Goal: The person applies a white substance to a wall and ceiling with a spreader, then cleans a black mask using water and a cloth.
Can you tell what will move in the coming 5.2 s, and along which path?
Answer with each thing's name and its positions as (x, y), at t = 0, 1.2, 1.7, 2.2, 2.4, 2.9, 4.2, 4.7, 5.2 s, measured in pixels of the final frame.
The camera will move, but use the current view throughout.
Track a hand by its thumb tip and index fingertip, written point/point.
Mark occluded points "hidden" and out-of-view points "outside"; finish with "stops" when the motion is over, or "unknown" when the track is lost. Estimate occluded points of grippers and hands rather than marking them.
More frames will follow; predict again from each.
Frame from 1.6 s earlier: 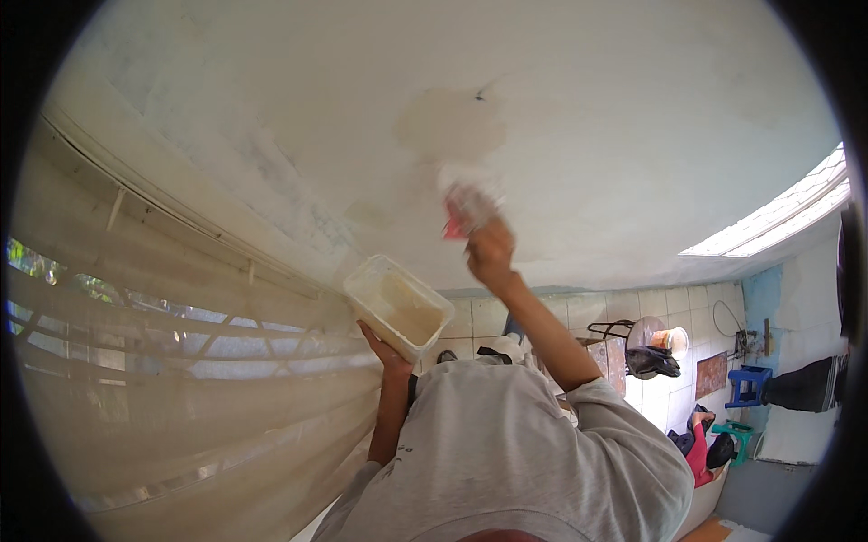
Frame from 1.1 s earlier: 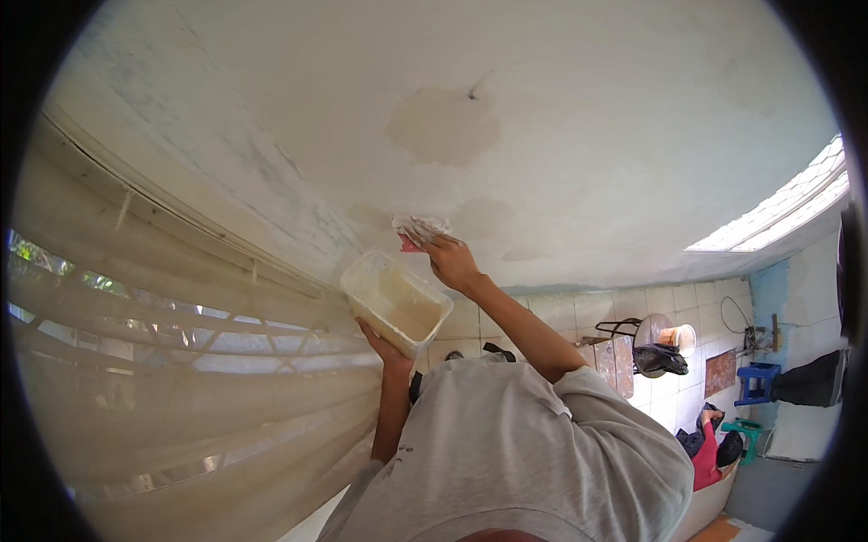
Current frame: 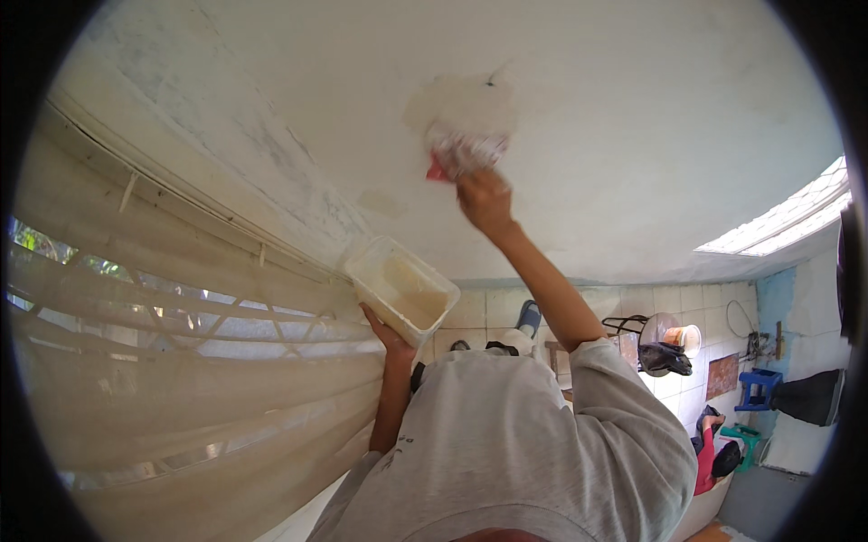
translucent plastic tub: (401, 290) (400, 298) (396, 299) (404, 300) (405, 303) (408, 301) (425, 319) (423, 323) (423, 329)
red plastic spreader: (464, 154) (520, 131) (439, 194) (420, 207) (475, 180) (422, 209) (388, 182) (382, 212) (461, 254)
left hand: (359, 307)/(380, 283) (359, 315)/(382, 291) (360, 315)/(380, 292) (366, 315)/(388, 292) (361, 320)/(385, 296) (363, 318)/(388, 295) (376, 333)/(404, 308) (377, 340)/(402, 312) (380, 345)/(402, 321)
right hand: (468, 186)/(447, 160) (495, 165)/(491, 131) (445, 207)/(426, 180) (433, 228)/(403, 209) (480, 196)/(456, 165) (432, 234)/(408, 215) (408, 202)/(385, 191) (393, 233)/(371, 221) (458, 265)/(445, 258)

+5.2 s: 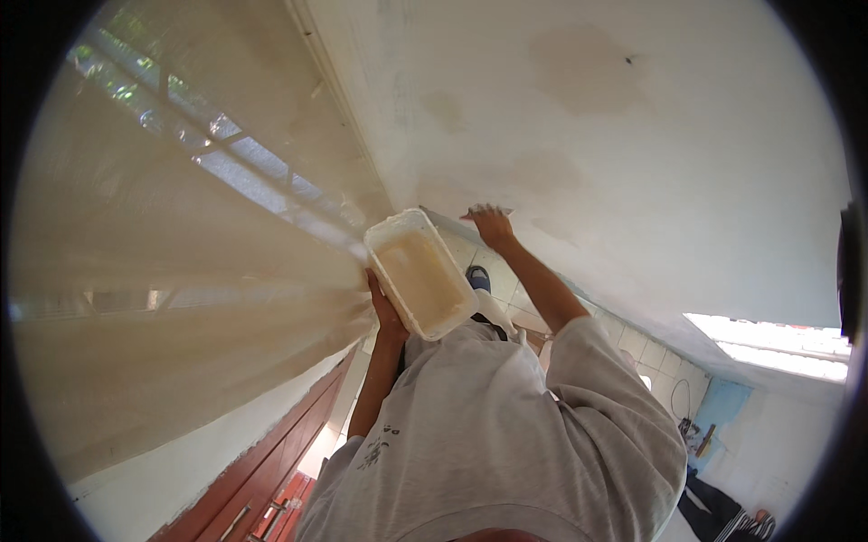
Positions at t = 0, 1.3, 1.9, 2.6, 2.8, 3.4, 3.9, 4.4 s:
translucent plastic tub: (420, 274) (442, 326) (404, 329) (390, 316) (386, 312) (374, 300) (473, 262) (492, 283)
red plastic spreader: (486, 213) (556, 267) (506, 206) (498, 178) (457, 203) (438, 189) (729, 285) hidden
left hand: (370, 272)/(403, 255) (404, 325)/(435, 310) (367, 318)/(391, 308) unknown
right hand: (477, 222)/(468, 210) (552, 288)/(553, 263) (500, 225)/(491, 203) (475, 196)/(487, 171) (454, 224)/(463, 198) (439, 213)/(443, 187) (715, 294)/(732, 281) unknown

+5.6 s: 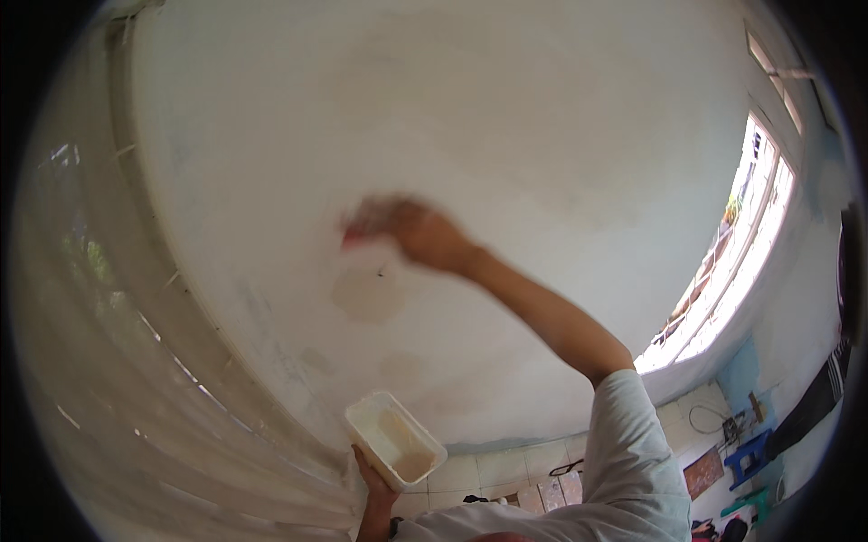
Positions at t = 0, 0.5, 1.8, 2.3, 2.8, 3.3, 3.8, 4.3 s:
translucent plastic tub: (395, 439) (382, 433) hidden (411, 441) (469, 425) (492, 443) (483, 449) (490, 448)
red plastic spreader: (373, 222) (342, 206) (490, 37) (395, 90) (696, 147) (515, 282) (719, 184) (534, 335)
left hand: (354, 448)/(381, 432) (338, 437)/(367, 421) unknown
right hand: (398, 224)/(360, 220) (350, 234)/(329, 216) (517, 63)/(493, 35) (400, 113)/(384, 93) (686, 161)/(688, 136) (522, 299)/(511, 280) (700, 198)/(714, 175) (542, 348)/(538, 327)

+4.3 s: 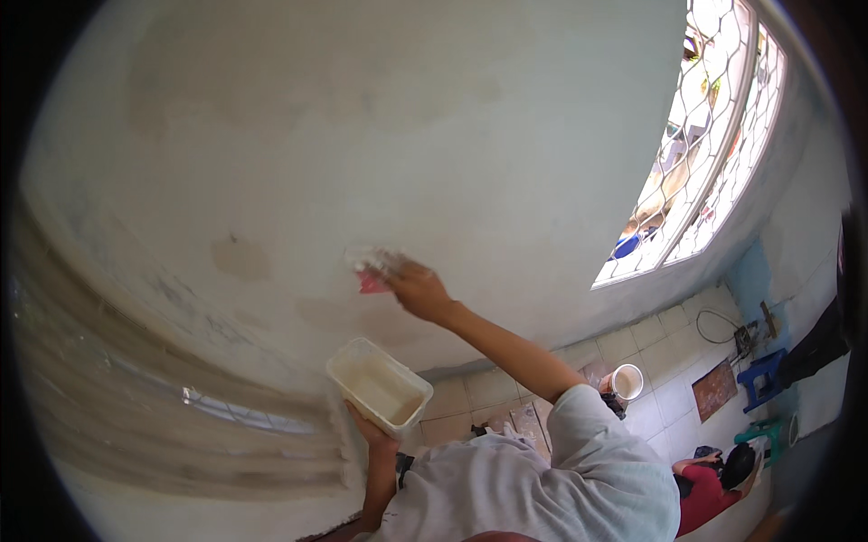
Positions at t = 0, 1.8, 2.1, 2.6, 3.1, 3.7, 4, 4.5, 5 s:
translucent plastic tub: (380, 386) (362, 413) (340, 422) (308, 433) (301, 418) (292, 420) (291, 417) (317, 416) (367, 428)
red plastic spreader: (374, 268) (366, 236) (378, 294) (299, 295) (351, 197) (316, 298) (317, 249) (356, 362) (404, 395)
left hand: (346, 400)/(367, 377) (331, 431)/(347, 406) unknown
right hand: (395, 279)/(372, 260) (389, 262)/(366, 249) (398, 299)/(378, 284) (317, 307)/(299, 295) (343, 225)/(325, 196) (333, 314)/(312, 298) (333, 280)/(312, 262) (371, 359)/(368, 357) (414, 388)/(415, 378)

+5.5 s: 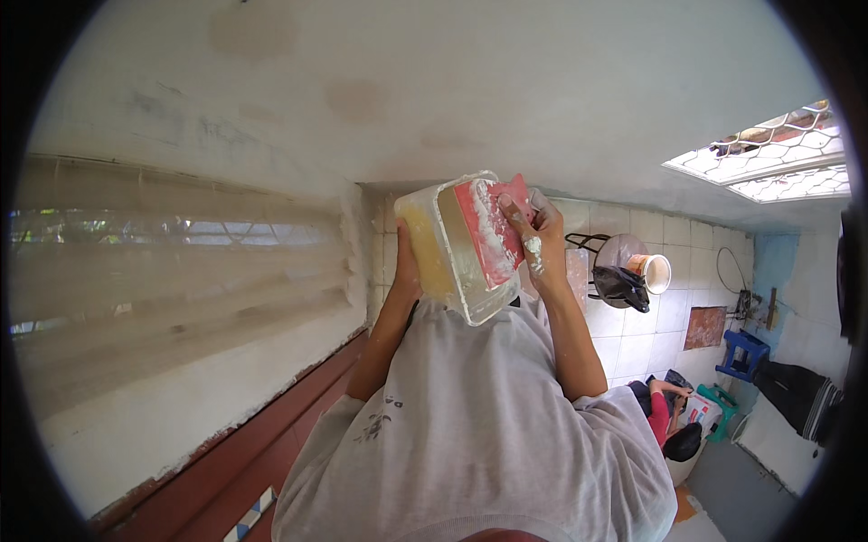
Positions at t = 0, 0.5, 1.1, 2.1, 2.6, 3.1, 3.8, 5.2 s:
translucent plastic tub: (454, 249) (469, 258) (476, 262) (478, 263) (481, 265) (485, 272) (487, 282) (470, 253)
red plastic spreader: (494, 226) (511, 219) (509, 221) (508, 222) (506, 219) (506, 210) (504, 200) (595, 243)
left hand: (397, 220)/(439, 210) (412, 221)/(450, 217) (418, 220)/(454, 215) (424, 221)/(460, 218) (428, 223)/(462, 220) (430, 230)/(465, 224) (436, 244)/(467, 237) (416, 245)/(454, 231)
right hand: (505, 199)/(507, 205) (514, 199)/(533, 200) (512, 201)/(530, 202) (512, 202)/(530, 204) (514, 196)/(531, 198) (515, 184)/(532, 186) (516, 175)/(534, 177) (598, 230)/(575, 221)

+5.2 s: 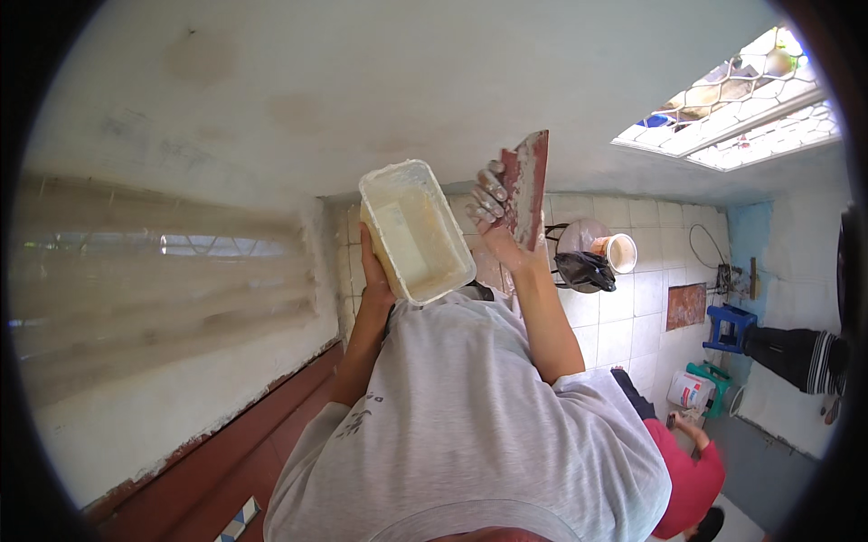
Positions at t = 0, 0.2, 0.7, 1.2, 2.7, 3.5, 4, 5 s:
translucent plastic tub: (415, 232) (419, 233) (423, 269) (420, 259) (427, 254) (407, 232) (426, 240) (455, 313)
red plastic spreader: (525, 190) (538, 192) (471, 215) (460, 209) (445, 104) (479, 180) (495, 202) (494, 266)
left hand: (360, 226)/(399, 212) (361, 227)/(400, 214) (358, 245)/(396, 229) (356, 245)/(388, 221) (360, 243)/(389, 219) (354, 243)/(392, 220) (367, 240)/(406, 229) (403, 297)/(434, 294)
right hand: (524, 175)/(501, 172) (539, 182)/(514, 173) (478, 179)/(473, 194) (468, 177)/(478, 204) (461, 91)/(466, 116) (499, 196)/(507, 186) (514, 224)/(519, 211) (499, 287)/(511, 275)

